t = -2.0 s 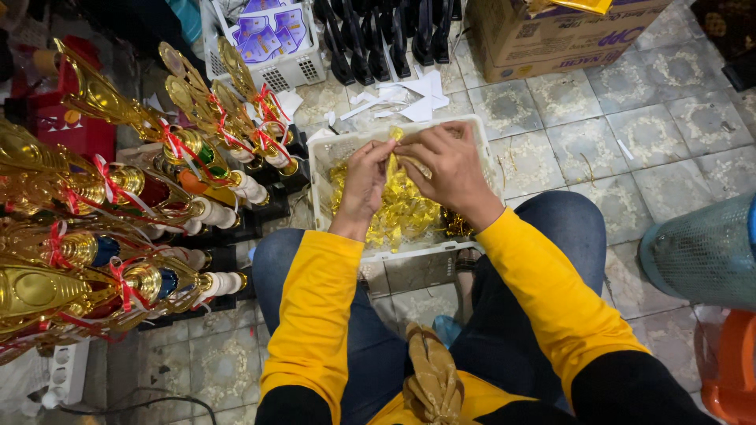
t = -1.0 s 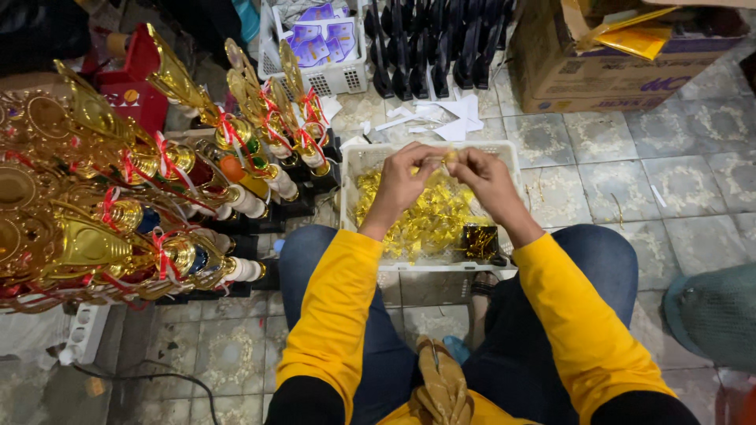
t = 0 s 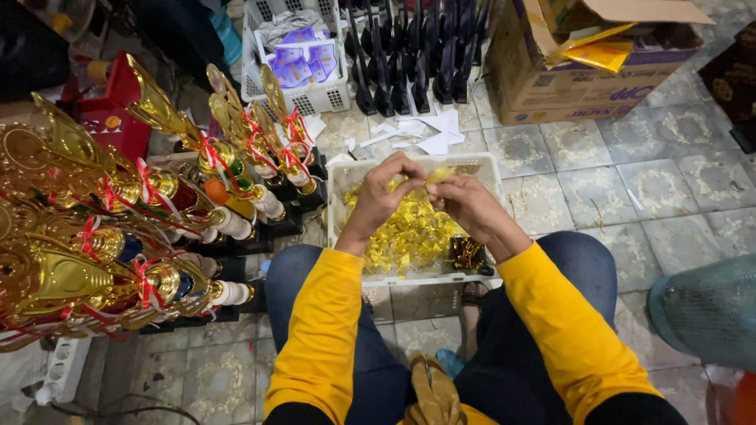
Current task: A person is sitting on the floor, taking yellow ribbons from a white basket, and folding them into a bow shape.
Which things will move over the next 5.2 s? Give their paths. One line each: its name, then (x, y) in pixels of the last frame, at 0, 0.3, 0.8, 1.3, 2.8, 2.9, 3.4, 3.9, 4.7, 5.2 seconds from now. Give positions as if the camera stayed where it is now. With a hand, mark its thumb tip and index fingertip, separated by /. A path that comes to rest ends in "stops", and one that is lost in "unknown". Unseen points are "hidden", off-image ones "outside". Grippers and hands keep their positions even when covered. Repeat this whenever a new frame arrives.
gold ribbon bow: (435, 176) (432, 178) (427, 199) (425, 176) (425, 164) (423, 165) (428, 175) (423, 179) hidden hidden
left hand: (426, 182)/(427, 178) (428, 183)/(430, 173) (422, 196)/(424, 196) (419, 186)/(422, 179) (418, 167)/(420, 165) (416, 166)/(419, 165) (421, 175)/(424, 171) (421, 174)/(422, 172) (396, 192)/(384, 177) (392, 190)/(381, 179)
right hand: (432, 185)/(428, 191) (431, 183)/(439, 190) (431, 203)/(413, 204) (427, 186)/(431, 183) (416, 183)/(420, 172) (420, 181)/(422, 172) (423, 178)/(427, 169) (423, 178)/(424, 171) (414, 223)/(423, 217) (456, 234)/(459, 225)

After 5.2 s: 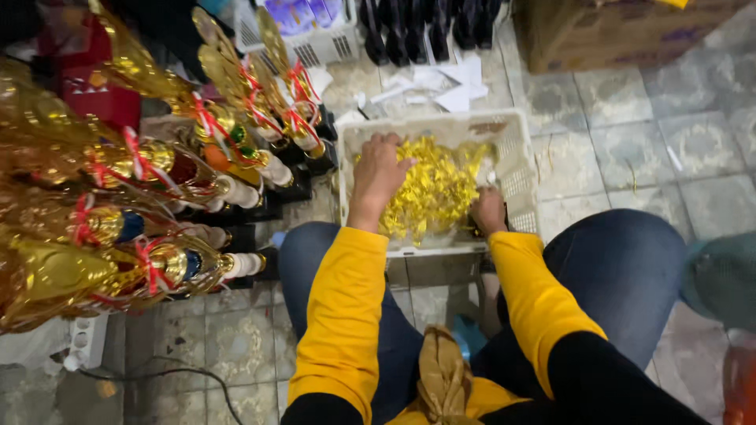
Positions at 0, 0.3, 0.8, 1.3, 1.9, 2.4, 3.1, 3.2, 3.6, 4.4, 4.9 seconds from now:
sheer gold ribbon: hidden hidden (457, 138) (463, 140) (463, 132) (489, 126) (499, 118) (483, 119) (486, 122) (487, 125) (471, 124)
left hand: (412, 159)/(400, 146) (413, 161)/(402, 151) (413, 161)/(399, 149) (409, 161)/(395, 148) (456, 147)/(471, 153) (430, 153)/(453, 140) (432, 136)/(459, 133) (426, 129)/(454, 124) (434, 124)/(461, 111) (461, 143)/(458, 130) (459, 132)/(451, 127)
right hand: (474, 200)/(478, 191) (470, 199)/(472, 186) (462, 199)/(470, 194) (476, 147)/(478, 132) (470, 133)/(483, 100) (488, 121)/(483, 101) (522, 118)/(488, 86) (554, 102)/(490, 84) (470, 139)/(463, 138) (469, 126)/(474, 113) (451, 153)/(454, 121)

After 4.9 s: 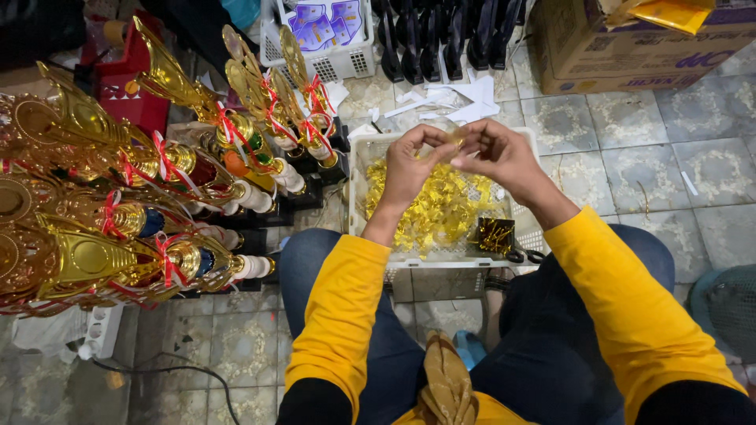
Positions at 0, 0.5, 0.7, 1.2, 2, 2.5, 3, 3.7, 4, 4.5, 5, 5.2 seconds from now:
right hand: (452, 166)/(456, 135) (455, 154)/(459, 131) (453, 157)/(456, 133) (463, 143)/(466, 129) (462, 144)/(466, 132) (461, 147)/(461, 137) (462, 147)/(462, 135) (462, 150)/(464, 135) (463, 147)/(464, 133) (468, 139)/(472, 109) (455, 157)/(460, 112) (455, 152)/(459, 116)

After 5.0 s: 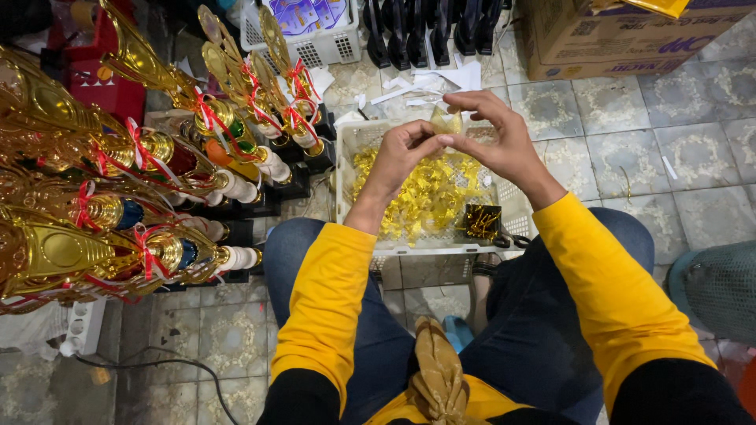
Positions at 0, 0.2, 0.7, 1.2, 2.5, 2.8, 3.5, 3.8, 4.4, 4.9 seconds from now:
sheer gold ribbon: (445, 124) (443, 122) (442, 131) (431, 115) (424, 111) (433, 109) (440, 119) (445, 120) (436, 123) (433, 126)
gold twist tie: hidden hidden hidden hidden hidden (481, 97) (446, 130) (443, 128) (439, 140) (437, 132)
left hand: (449, 137)/(445, 137) (444, 139)/(441, 133) (440, 137)/(436, 133) (436, 125)/(425, 124) (429, 120)/(420, 120) (426, 121)/(426, 122) (428, 124)/(432, 123) (437, 128)/(433, 127) (433, 129)/(426, 115) (429, 126)/(428, 112)
right hand: (440, 142)/(445, 94) (441, 136)/(444, 98) (441, 144)/(442, 109) (473, 218)/(477, 215) (495, 187)/(496, 179) (493, 107)/(492, 103) (453, 140)/(449, 131) (447, 138)/(447, 124) (443, 146)/(436, 122) (446, 141)/(444, 126)

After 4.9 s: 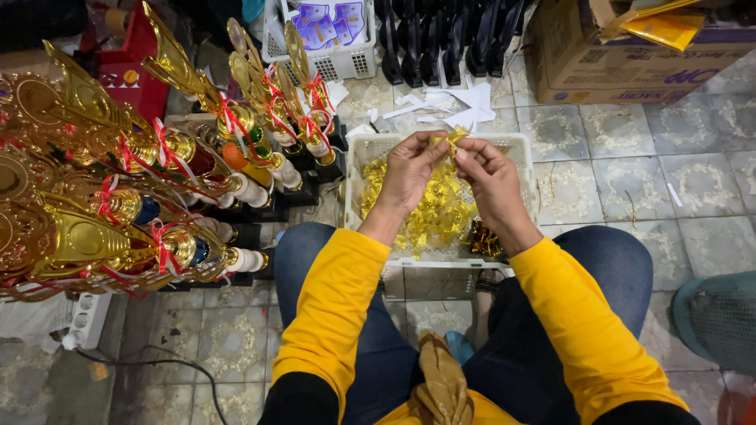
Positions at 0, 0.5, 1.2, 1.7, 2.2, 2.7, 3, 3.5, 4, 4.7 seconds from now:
sheer gold ribbon: (449, 142) (457, 148) (471, 176) (452, 151) (458, 157) (456, 155) (461, 156) (449, 157) (452, 158) (456, 163)
gold twist tie: (452, 148) (453, 155) (454, 160) (455, 163) hidden hidden hidden hidden hidden hidden
left hand: (446, 142)/(445, 129) (446, 146)/(446, 136) (462, 180)/(463, 176) (451, 153)/(441, 152) (457, 163)/(455, 152) (450, 152)/(453, 151) (455, 158)/(455, 158) (440, 157)/(445, 164) (450, 168)/(449, 154) (450, 160)/(451, 159)
right hand: (460, 156)/(459, 142) (452, 158)/(456, 156) (465, 159)/(475, 136) (460, 165)/(457, 155) (465, 169)/(459, 164) (465, 165)/(469, 151) (471, 164)/(467, 160) (459, 161)/(454, 164) (457, 163)/(461, 163) (468, 169)/(464, 163)

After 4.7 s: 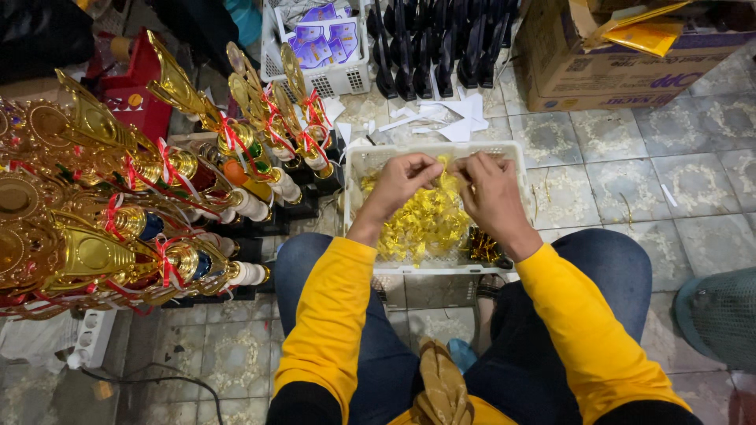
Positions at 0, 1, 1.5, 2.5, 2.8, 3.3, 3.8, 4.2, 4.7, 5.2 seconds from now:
sheer gold ribbon: (446, 171) (462, 162) (451, 163) hidden hidden hidden hidden hidden hidden hidden
sheer gold ribbon: hidden hidden hidden hidden hidden hidden hidden (454, 183) (459, 179) (463, 153)
left hand: (441, 169)/(442, 168) (436, 154)/(443, 158) (439, 168)/(442, 162) (423, 184)/(401, 158) (415, 184)/(396, 162) (416, 184)/(399, 164) (417, 184)/(400, 169) (413, 189)/(399, 172) (420, 188)/(403, 174) (468, 194)/(466, 181)
right hand: (458, 177)/(455, 172) (467, 173)/(462, 156) (461, 166)/(470, 138) (472, 191)/(475, 181) (458, 254)/(464, 258) (463, 255)/(473, 255) (444, 253)/(433, 240) (447, 248)/(443, 246) (474, 179)/(462, 166) (468, 151)/(467, 133)

